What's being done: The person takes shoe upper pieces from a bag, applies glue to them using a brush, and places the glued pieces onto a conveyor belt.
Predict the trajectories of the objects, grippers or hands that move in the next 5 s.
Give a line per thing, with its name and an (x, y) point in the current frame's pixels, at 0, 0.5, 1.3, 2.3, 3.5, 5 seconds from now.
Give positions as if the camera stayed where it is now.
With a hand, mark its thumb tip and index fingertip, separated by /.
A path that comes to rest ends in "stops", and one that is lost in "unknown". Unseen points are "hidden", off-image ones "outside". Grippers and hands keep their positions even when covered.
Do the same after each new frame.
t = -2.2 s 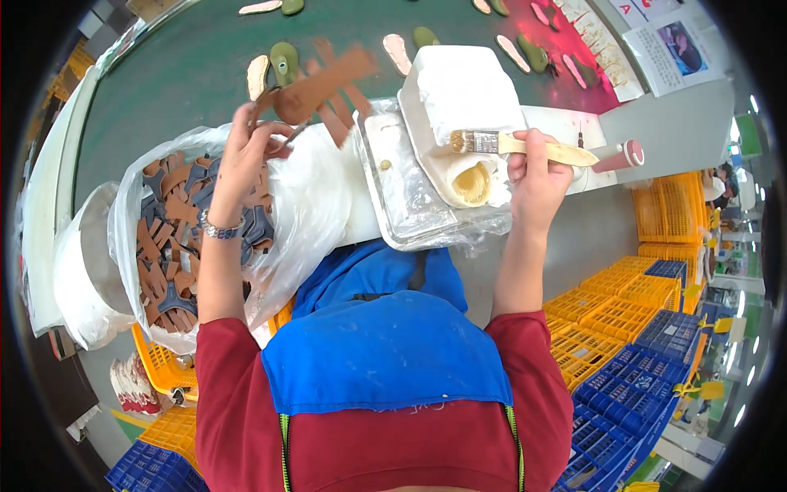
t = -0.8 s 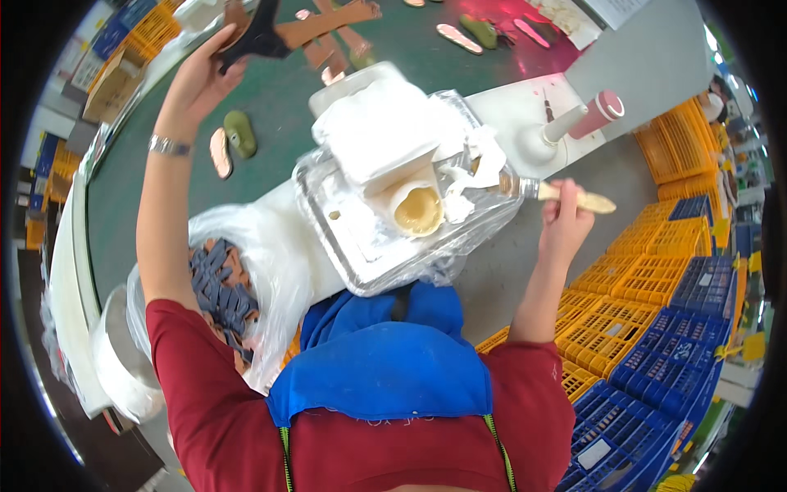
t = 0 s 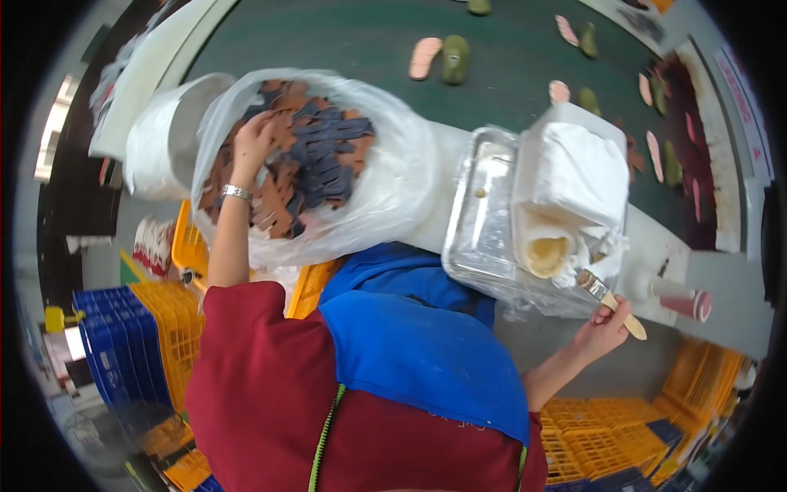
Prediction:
wooden-handled glue brush: (611, 303) (575, 272) (470, 141) (497, 201) (579, 265) (547, 213)
brown and navy sandal upper: hidden (276, 98) (365, 186) (401, 253) (395, 187) (408, 272)
left hand: (271, 124)/(272, 114) (275, 104)/(262, 97) (335, 206)/(303, 165) (336, 225)/(432, 225) (390, 175)/(400, 149) (420, 266)/(444, 254)
right hand: (629, 304)/(617, 298) (593, 266)/(578, 266) (477, 166)/(486, 139) (464, 218)/(485, 191) (580, 256)/(572, 258) (530, 200)/(524, 201)

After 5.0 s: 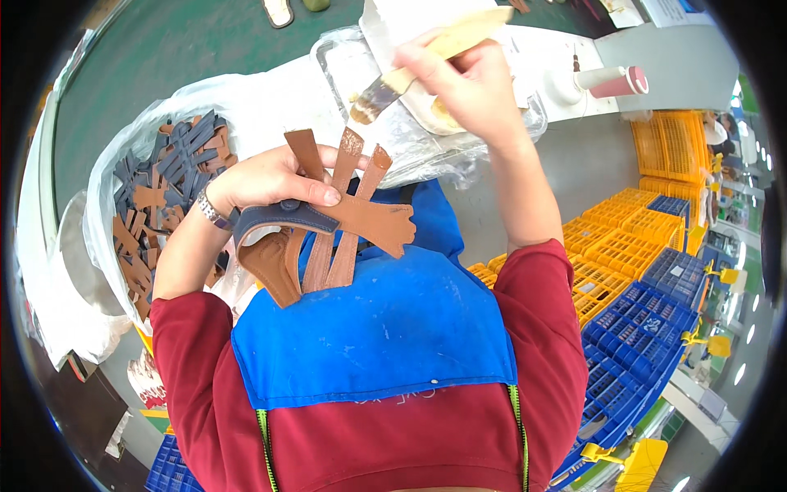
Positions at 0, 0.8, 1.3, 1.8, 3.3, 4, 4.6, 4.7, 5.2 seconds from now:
wooden-handled glue brush: (428, 58) (439, 41) (451, 36) (433, 40) (449, 67) (438, 92) (384, 89) (347, 87) (290, 78)
brown and navy sandal upper: (334, 215) (322, 149) (311, 150) (312, 159) (280, 126) (276, 127) (289, 94) (273, 102) (275, 48)
left hand: (339, 200)/(357, 173) (304, 134)/(319, 144) (305, 147)/(323, 129) (294, 156)/(318, 112) (266, 140)/(294, 108) (246, 125)/(293, 96) (274, 98)/(305, 77) (256, 99)/(296, 76) (249, 111)/(255, 104)
right hand: (399, 55)/(396, 64) (432, 46)/(426, 32) (449, 31)/(437, 27) (420, 23)/(412, 40) (459, 43)/(436, 59) (461, 66)/(435, 78) (352, 94)/(358, 69) (311, 108)/(317, 80) (270, 116)/(273, 88)

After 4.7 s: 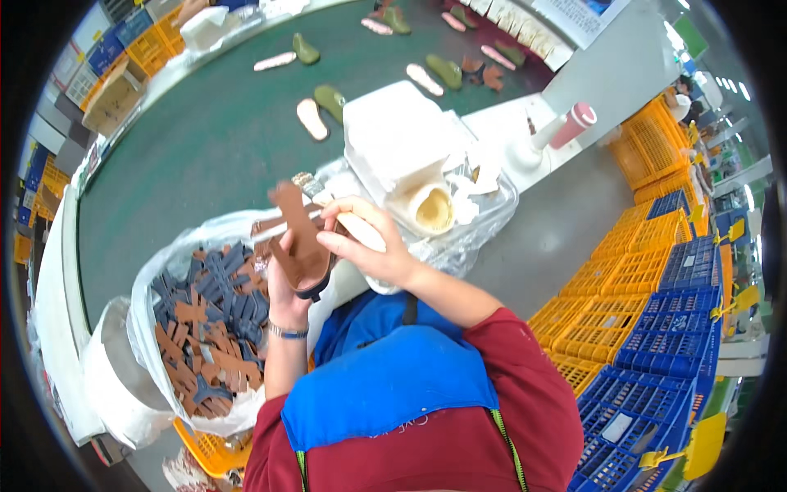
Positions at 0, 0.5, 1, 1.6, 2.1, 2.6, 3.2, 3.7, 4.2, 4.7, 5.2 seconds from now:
wooden-handled glue brush: (349, 221) (308, 219) (419, 183) (389, 201) (428, 179) (393, 161) (361, 159) (532, 193) (516, 192) (447, 195) (408, 200)
brown and navy sandal upper: (299, 236) (286, 197) (271, 164) (277, 184) (296, 184) (321, 282) (330, 288) (316, 53) (388, 70) stops
brown and navy sandal upper: hidden hidden hidden hidden hidden hidden hidden hidden hidden (236, 366) (236, 350)
left hand: (282, 232)/(309, 211) (276, 240)/(280, 233) (304, 215)/(284, 193) (312, 223)/(280, 200) (273, 217)/(265, 200) (273, 231)/(286, 247) (290, 234)/(308, 228) (266, 43)/(280, 47) (262, 144)/(258, 127) (200, 343)/(190, 326) (238, 346)/(211, 331)
right hand: (328, 241)/(327, 219) (299, 248)/(298, 227) (429, 167)/(405, 174) (369, 197)/(375, 200) (421, 165)/(419, 171) (391, 138)/(385, 146) (341, 155)/(343, 163) (538, 179)/(535, 188) (527, 177)/(523, 183) (450, 177)/(447, 187) (410, 181)/(408, 192)

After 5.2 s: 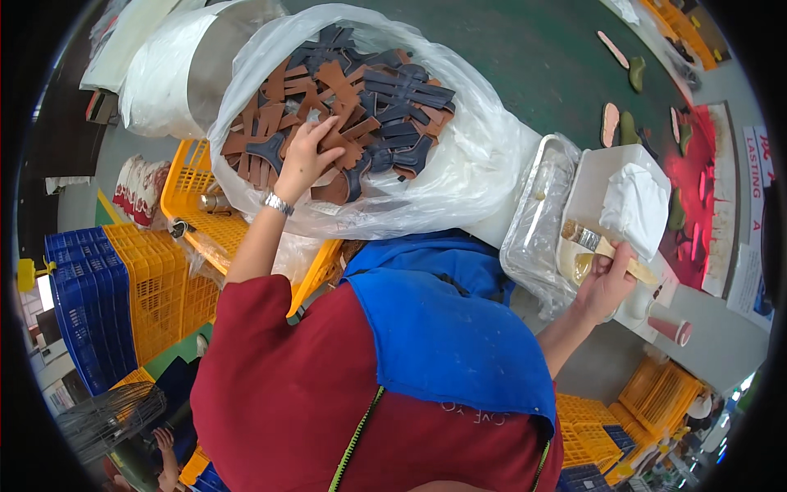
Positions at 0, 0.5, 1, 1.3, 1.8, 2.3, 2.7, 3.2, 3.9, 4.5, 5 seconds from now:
wooden-handled glue brush: (609, 251) (631, 233) (580, 217) (659, 247) (628, 271) (604, 278) (599, 295) (622, 280) (617, 255) (631, 256) (636, 256)
brown and navy sandal upper: (341, 157) (462, 126) (566, 176) (539, 207) (535, 224) (511, 224) (518, 220) (524, 267) (518, 277) (504, 283) (529, 242)
left hand: (338, 154)/(333, 117) (414, 91)/(447, 87) (541, 180)/(550, 140) (495, 74)/(521, 85) (521, 196)/(536, 192) (500, 199)/(509, 195) (505, 195)/(513, 183) (517, 244)/(529, 238) (527, 255)/(530, 250) (525, 258)/(512, 261) (534, 210)/(534, 217)
right hand: (625, 245)/(616, 247) (628, 213)/(624, 197) (573, 204)/(584, 187) (626, 228)/(620, 213) (627, 259)/(616, 248) (610, 271)/(599, 273) (610, 288)/(596, 291) (635, 270)/(618, 269) (617, 243)/(607, 242) (634, 243)/(619, 236) (638, 251)/(636, 239)

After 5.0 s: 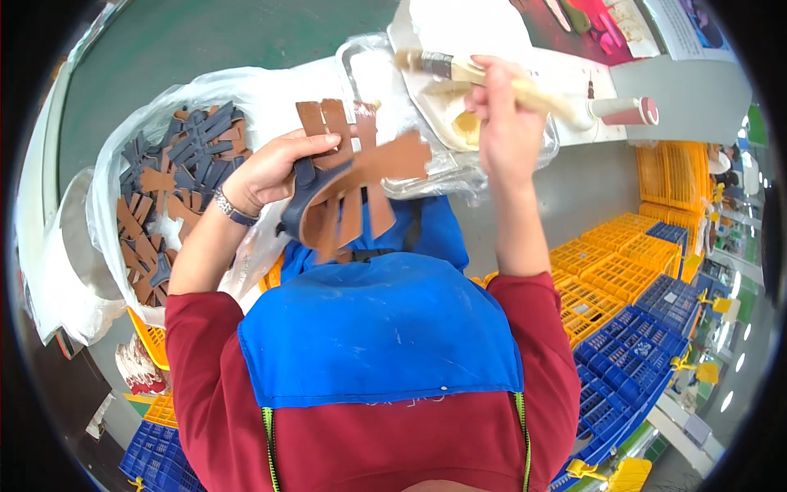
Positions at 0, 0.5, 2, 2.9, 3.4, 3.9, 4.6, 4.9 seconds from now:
wooden-handled glue brush: (489, 81) (416, 87) (475, 99) (487, 97) (456, 86) (428, 90) (481, 79) (494, 86)
brown and navy sandal upper: (350, 175) (347, 169) (332, 152) (324, 134) (312, 97) (317, 100) (308, 115) (298, 116)
left hand: (338, 139)/(359, 139) (347, 154)/(357, 143) (314, 124)/(356, 105) (302, 111)/(333, 92) (300, 91)/(322, 66) (309, 107)/(333, 91) (303, 135)/(339, 92) (283, 140)/(331, 83)
right hand: (485, 74)/(475, 63) (393, 99)/(402, 76) (474, 80)/(457, 92) (500, 78)/(473, 84) (437, 86)/(438, 66) (402, 96)/(413, 82) (491, 55)/(470, 67) (496, 68)/(480, 71)

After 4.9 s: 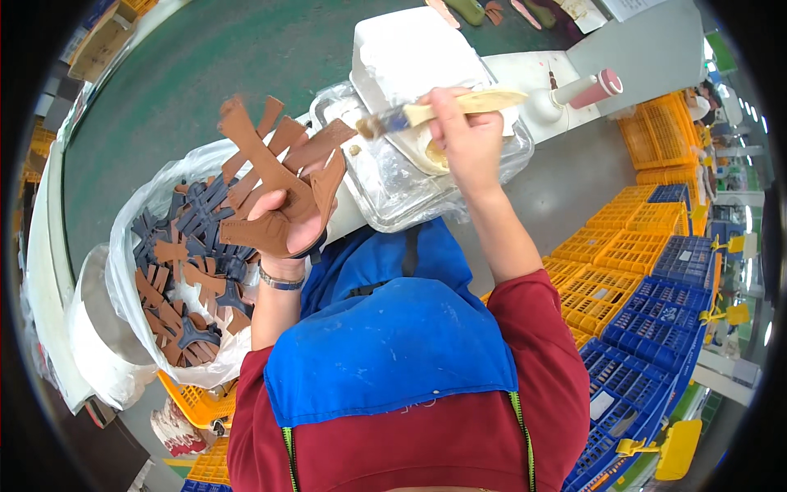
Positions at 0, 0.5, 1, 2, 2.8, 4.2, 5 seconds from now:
wooden-handled glue brush: (438, 111) (364, 123) (293, 148) (340, 132) (425, 57) (551, 169) (480, 103)
brown and navy sandal upper: (280, 178) (260, 173) (209, 175) (213, 157) (168, 212) outside (364, 13)
left hand: (273, 201)/(302, 144) (241, 174)/(279, 149) (250, 188)/(232, 167) (263, 180)/(239, 157) (170, 164)/(172, 154) outside (136, 310)/(111, 310)
right hand: (435, 95)/(423, 101) (334, 134)/(346, 113) (287, 165)/(291, 154) (327, 124)/(327, 130) (446, 32)/(420, 47) (554, 159)/(541, 158) (471, 105)/(475, 101)

